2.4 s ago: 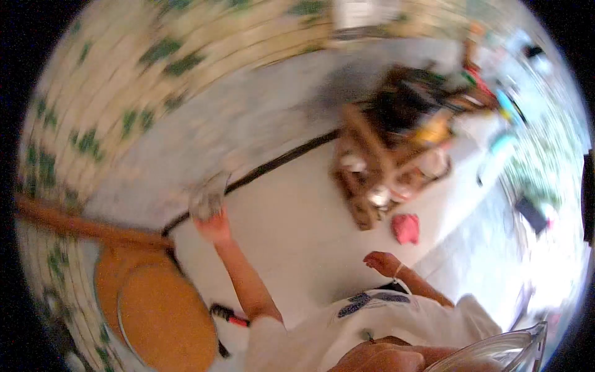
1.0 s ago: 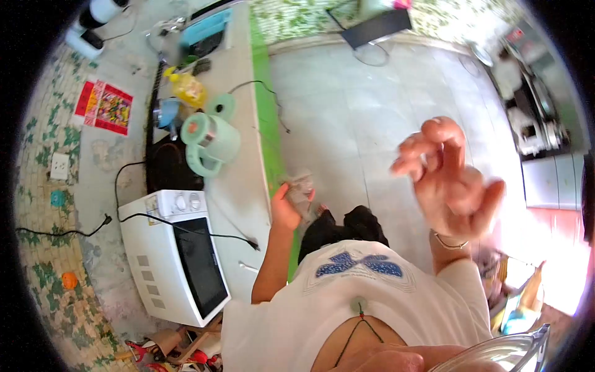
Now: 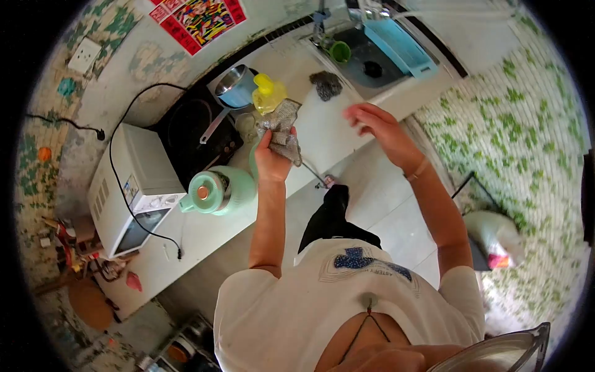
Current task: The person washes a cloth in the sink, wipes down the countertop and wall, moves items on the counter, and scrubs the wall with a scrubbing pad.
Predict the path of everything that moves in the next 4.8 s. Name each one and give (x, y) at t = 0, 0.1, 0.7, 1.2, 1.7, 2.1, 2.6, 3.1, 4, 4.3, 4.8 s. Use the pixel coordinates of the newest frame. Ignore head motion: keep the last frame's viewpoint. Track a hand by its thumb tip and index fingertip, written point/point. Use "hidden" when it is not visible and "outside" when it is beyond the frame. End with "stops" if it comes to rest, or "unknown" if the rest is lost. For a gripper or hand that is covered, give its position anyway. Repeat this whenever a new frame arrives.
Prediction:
grey mesh scrubbing cloth: (282, 129) (282, 117) (276, 108) (319, 92) (337, 45) (377, 45) (337, 41) (361, 49) (354, 123) (324, 271) (284, 343)
left hand: (268, 131)/(276, 120) (267, 120)/(274, 109) (262, 104)/(267, 94) (311, 83)/(313, 83) (335, 43)/(328, 35) (369, 39)/(366, 37) (330, 33)/(332, 31) (351, 43)/(355, 41) (342, 120)/(348, 118) (318, 275)/(314, 269) (283, 345)/(279, 343)
right hand: (362, 114)/(351, 116) (317, 80)/(306, 80) (253, 81)/(255, 81) (351, 54)/(344, 58) (455, 88)/(451, 94) (449, 71)/(446, 76) (452, 76)/(448, 82) (450, 79)/(447, 85) (396, 91)/(397, 99) (348, 185)/(352, 189) (266, 269)/(272, 269)

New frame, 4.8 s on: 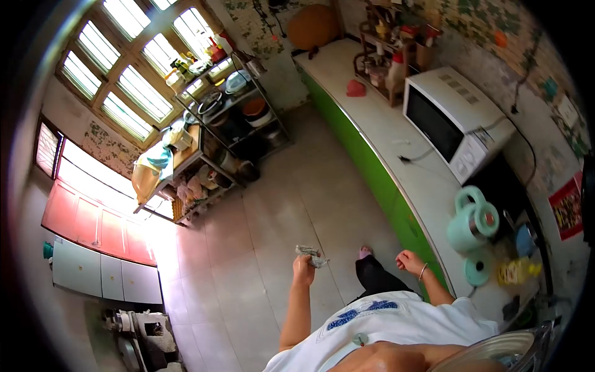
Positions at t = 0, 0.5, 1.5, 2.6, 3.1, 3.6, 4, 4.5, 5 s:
grey mesh scrubbing cloth: (311, 256) (273, 170) (307, 55) (357, 34) (353, 28) (343, 15) (353, 3) (369, 17) (354, 36)
left hand: (309, 255)/(311, 250) (275, 170)/(274, 168) (304, 55)/(306, 55) (362, 29)/(360, 35) (354, 24)/(353, 28) (345, 12)/(343, 16) (359, 8)/(355, 4) (370, 22)/(372, 21) (358, 37)/(355, 35)
right hand: (399, 255)/(397, 260) (352, 155)/(351, 160) (328, 73)/(328, 77) (351, 61)/(359, 59) stops

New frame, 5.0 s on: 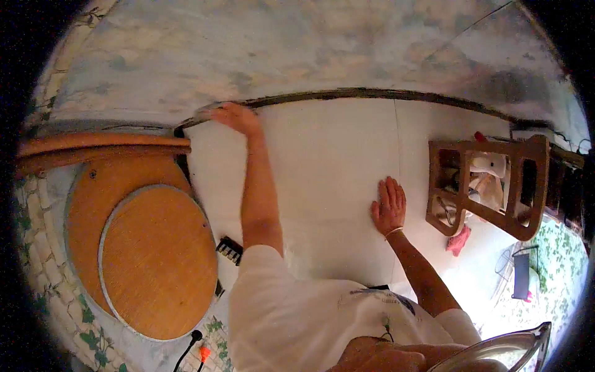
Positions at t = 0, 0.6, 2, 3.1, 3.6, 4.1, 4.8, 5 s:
grey mesh scrubbing cloth: (210, 113) (272, 108) (340, 97) (273, 107) (187, 130) (238, 113) (266, 107) (211, 118)
left hand: (226, 104)/(208, 105) (283, 100)/(275, 102) (351, 97)/(334, 97) (283, 114)/(280, 105) (207, 122)/(186, 125) (257, 108)/(235, 109) (285, 105)/(265, 102) (233, 105)/(217, 107)

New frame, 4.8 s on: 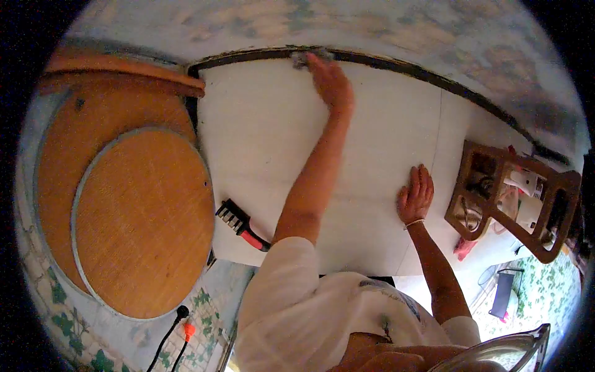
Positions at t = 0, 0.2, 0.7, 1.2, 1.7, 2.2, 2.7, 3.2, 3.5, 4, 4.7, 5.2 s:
grey mesh scrubbing cloth: (309, 59) (241, 57) (133, 22) outside (339, 26) outside hidden hidden hidden hidden hidden (391, 221)
left hand: (332, 61)/(308, 53) (274, 46)/(251, 46) outside/(135, 4) (316, 1)/outside (353, 44)/(350, 36) unknown
right hand: (407, 187)/(416, 168) (407, 188)/(416, 169) (408, 189)/(417, 169) (410, 191)/(420, 171) (412, 192)/(424, 172) (411, 195)/(423, 175) (411, 195)/(422, 176) (411, 193)/(423, 175) (412, 194)/(423, 175) (416, 195)/(426, 178) (415, 193)/(425, 176) (419, 238)/(408, 226)

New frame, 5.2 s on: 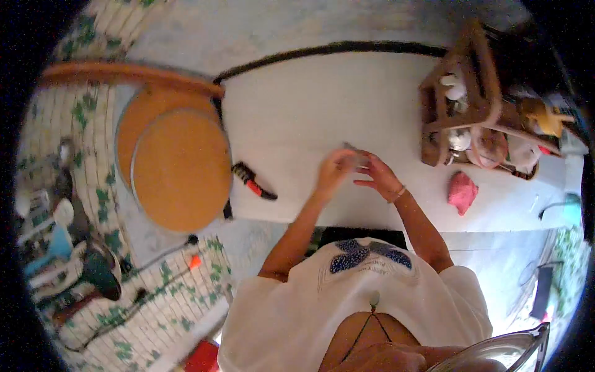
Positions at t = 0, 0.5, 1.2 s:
grey mesh scrubbing cloth: (351, 156) (413, 194) (421, 199)
left hand: (351, 161)/(351, 153) (294, 193)/(297, 189) (303, 211)/(305, 207)
right hand: (370, 160)/(361, 154) (407, 199)/(409, 191) (476, 203)/(476, 198)

